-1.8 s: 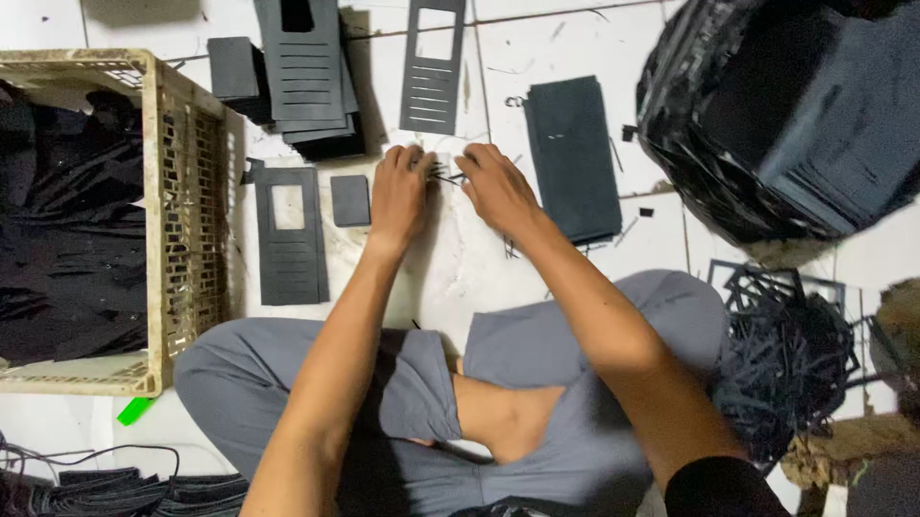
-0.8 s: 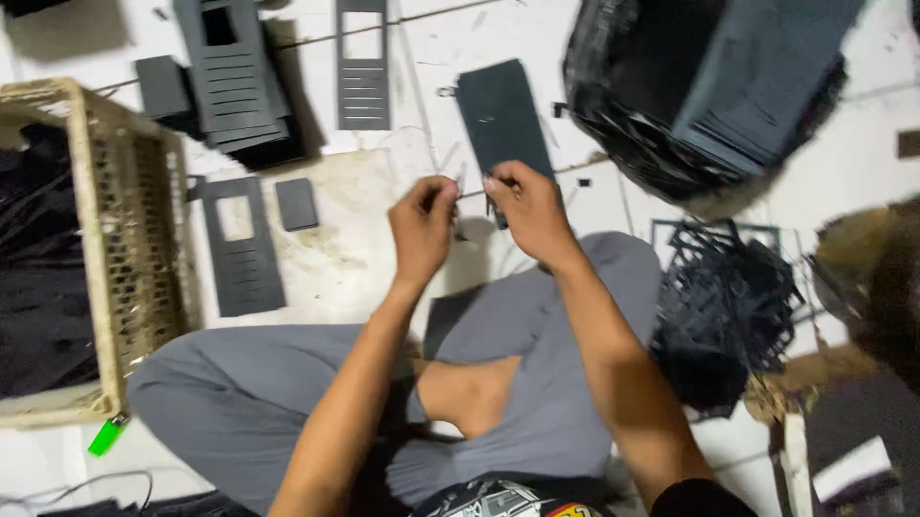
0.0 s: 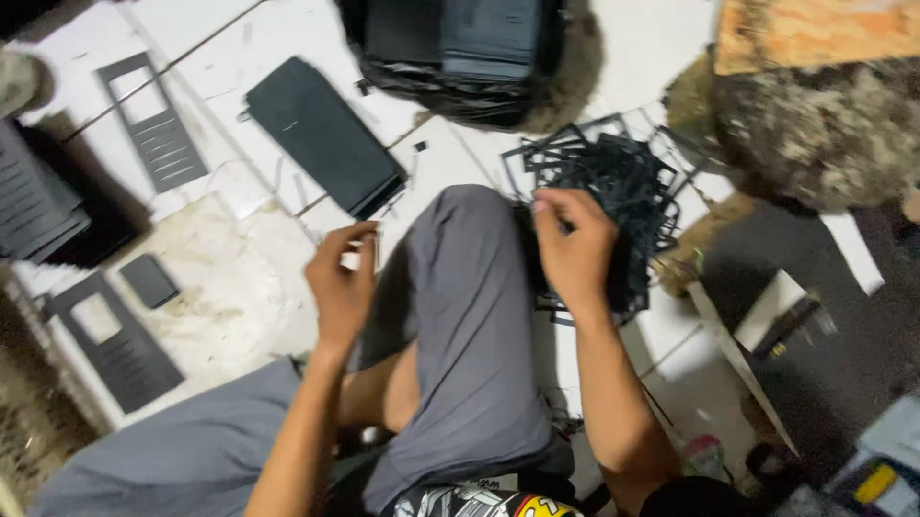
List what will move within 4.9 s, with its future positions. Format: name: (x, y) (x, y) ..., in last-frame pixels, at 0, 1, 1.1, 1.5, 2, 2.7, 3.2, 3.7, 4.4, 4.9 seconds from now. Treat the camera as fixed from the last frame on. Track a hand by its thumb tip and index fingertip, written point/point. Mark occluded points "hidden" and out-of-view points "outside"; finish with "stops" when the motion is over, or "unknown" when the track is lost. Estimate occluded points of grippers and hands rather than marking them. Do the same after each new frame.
few thin black leather slivers: hidden (289, 256) (289, 256) (314, 251) (313, 233) (400, 223) hidden hidden hidden hidden
left hand: (367, 236)/(375, 225) (261, 267)/(260, 257) (259, 267)/(259, 254) (262, 270)/(265, 258) (293, 209)/(250, 194) (340, 207)/(344, 210) (541, 249)/(551, 242) (228, 349)/(226, 336) (236, 331)/(245, 318) (312, 221)/(313, 213)
right hand: (540, 207)/(533, 198) (283, 224)/(289, 225) (295, 229)/(293, 225) (323, 250)/(325, 251) (309, 231)/(319, 234) (396, 191)/(396, 191) (688, 248)/(684, 237) (341, 288)/(339, 263) (338, 163)/(338, 151) (369, 148)/(364, 150)

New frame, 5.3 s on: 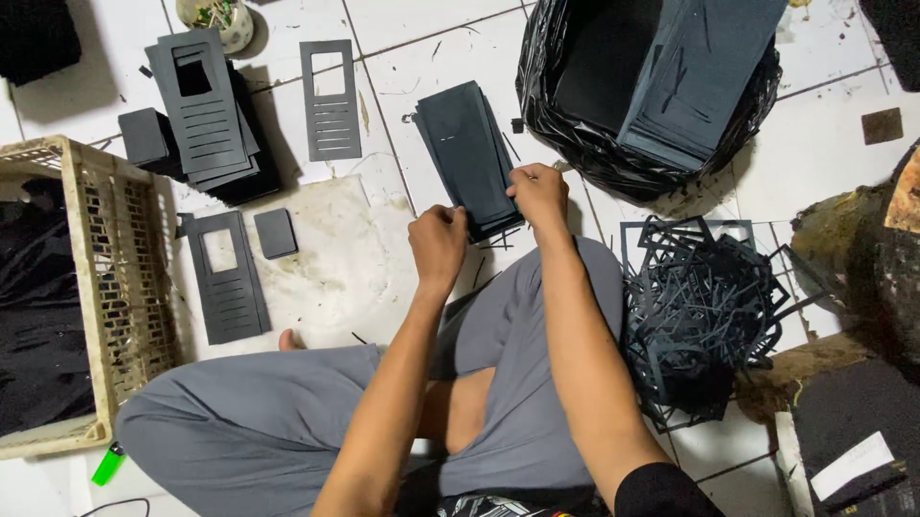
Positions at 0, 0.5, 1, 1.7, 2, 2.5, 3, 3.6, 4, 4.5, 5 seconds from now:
black leather panel with window and card slots: (467, 158) (461, 159) (412, 271) (364, 277) (380, 272) (397, 288) (379, 265) (391, 311) (382, 333) (384, 338) (387, 303)
small black leather square cutout: hidden hidden hidden hidden (426, 244) (294, 249) (251, 235) stops
thin black leather border strip: hidden hidden hidden hidden hidden hidden hidden hidden hidden (286, 312) (293, 268)
left hand: (458, 212)/(456, 220) (439, 226)/(436, 233) (369, 291)/(376, 242) (359, 279)/(365, 281) (371, 277)/(373, 276) (356, 267)/(361, 272) (341, 262)/(358, 259) (329, 259)/(330, 238) (340, 267)/(349, 273) (317, 257)/(330, 269) (328, 254)/(338, 250)
right hand: (516, 178)/(512, 178) (482, 185)/(491, 165) (420, 261)/(410, 243) (379, 299)/(367, 264) (433, 232)/(430, 223) (294, 242)/(288, 221) (365, 237)/(370, 220) (391, 283)/(382, 271) (347, 291)/(350, 304) (347, 308)/(351, 314) (379, 267)/(377, 269)

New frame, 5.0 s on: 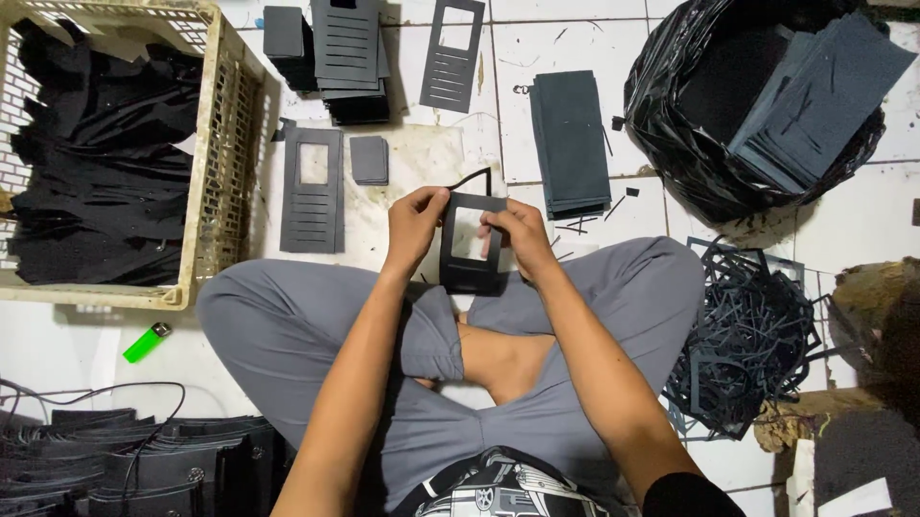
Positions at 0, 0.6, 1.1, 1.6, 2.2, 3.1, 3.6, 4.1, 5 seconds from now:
black leather panel with window and card slots: (470, 258) (470, 278) (474, 268) (471, 217) (438, 199) (423, 198) (428, 199) (435, 190) (442, 213)
thin black leather border strip: (479, 174) (482, 190) (497, 174) (497, 174) (516, 199) (520, 207) (520, 215) (517, 244) (709, 255)
left hand: (445, 193)/(450, 194) (465, 213)/(461, 239) (452, 202)/(432, 174) (462, 199)/(470, 200) (453, 210)/(448, 224) (424, 193)/(426, 199) (417, 191)/(428, 195) (430, 186)/(435, 186) (448, 211)/(438, 210)
right hand: (491, 216)/(486, 218) (472, 237)/(470, 237) (478, 213)/(473, 205) (503, 201)/(491, 196) (468, 247)/(461, 252) (469, 257)/(456, 239) (446, 279)/(448, 286) (505, 235)/(494, 231) (598, 259)/(598, 250)

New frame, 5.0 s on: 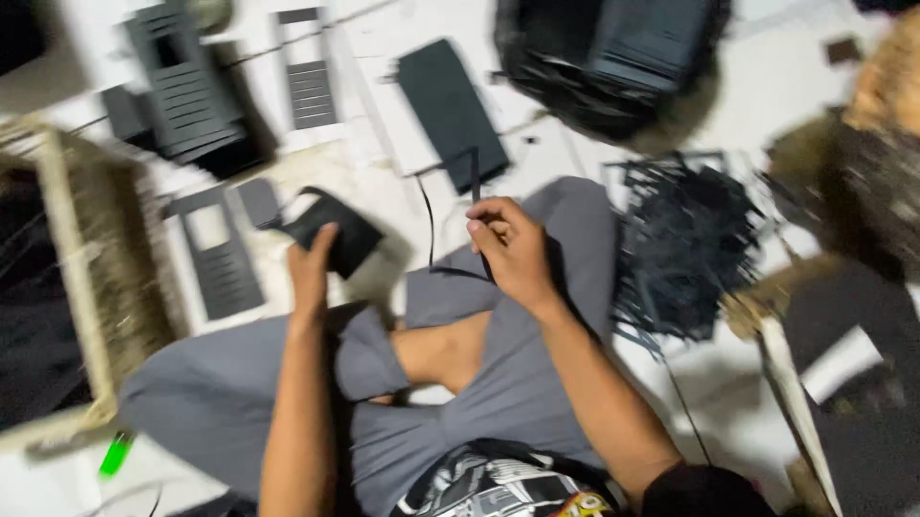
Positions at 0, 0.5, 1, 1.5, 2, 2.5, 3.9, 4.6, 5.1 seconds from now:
black leather panel with window and card slots: (331, 230) (392, 239) (351, 225) (323, 213) (322, 217) (330, 221) (332, 210) (332, 216) (325, 220)
thin black leather border strip: (474, 213) (819, 280) hidden hidden hidden hidden hidden hidden hidden
left hand: (332, 227)/(329, 227) (390, 248)/(386, 254) (345, 229)/(356, 242) (321, 222)/(332, 223) (332, 224)/(333, 217) (327, 228)/(327, 219) (335, 225)/(326, 212) (348, 223)/(347, 224) (350, 228)/(353, 236)
right hand: (474, 226)/(472, 216) (744, 291)/(762, 281) (394, 243)/(391, 204) (358, 225)/(357, 190) (339, 236)/(329, 228) (360, 214)/(356, 216) (357, 223)/(355, 224) (350, 232)/(353, 235) (344, 240)/(347, 247)

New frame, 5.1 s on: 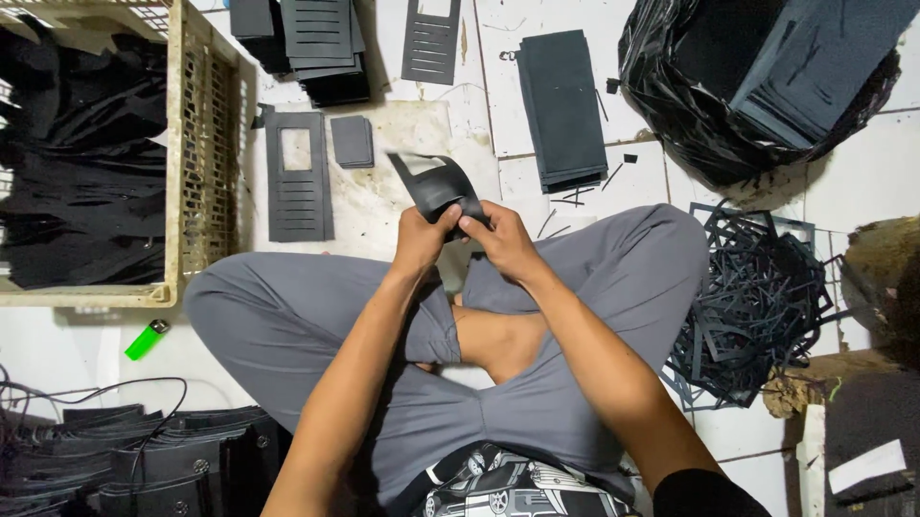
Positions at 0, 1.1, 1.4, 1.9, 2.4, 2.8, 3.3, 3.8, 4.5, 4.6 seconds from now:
left hand: (462, 208)/(459, 216) (458, 201)/(455, 214) (465, 205)/(461, 215) (465, 202)/(459, 205) (447, 201)/(449, 215) (443, 193)/(451, 206) (454, 198)/(452, 208) (448, 194)/(455, 200) (469, 201)/(460, 206) (470, 202)/(460, 207)
right hand: (461, 219)/(459, 226) (468, 207)/(465, 209) (515, 185)/(493, 191) (472, 211)/(472, 209) (457, 227)/(455, 218) (468, 210)/(462, 201) (461, 209)/(459, 209) (505, 182)/(490, 199) (469, 210)/(469, 210) (474, 210)/(472, 211)

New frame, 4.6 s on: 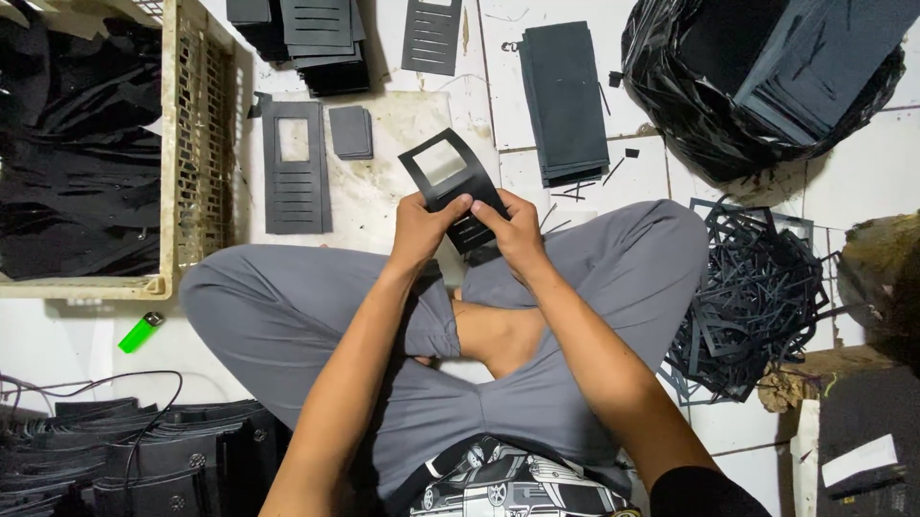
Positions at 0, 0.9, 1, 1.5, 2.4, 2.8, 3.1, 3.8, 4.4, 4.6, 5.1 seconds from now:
black leather panel with window and card slots: (457, 194) (448, 191) (449, 199) (455, 210) (445, 203) (439, 196) (453, 201) (469, 211) (472, 202) (472, 203) (464, 216)
left hand: (472, 198)/(462, 203) (469, 199)/(459, 207) (462, 201)/(456, 210) (458, 202)/(454, 212) (453, 193)/(447, 202) (448, 196)/(445, 199) (444, 193)/(448, 200) (472, 232)/(471, 189) (447, 192)/(435, 193) (451, 187)/(450, 180) (464, 210)/(458, 207)

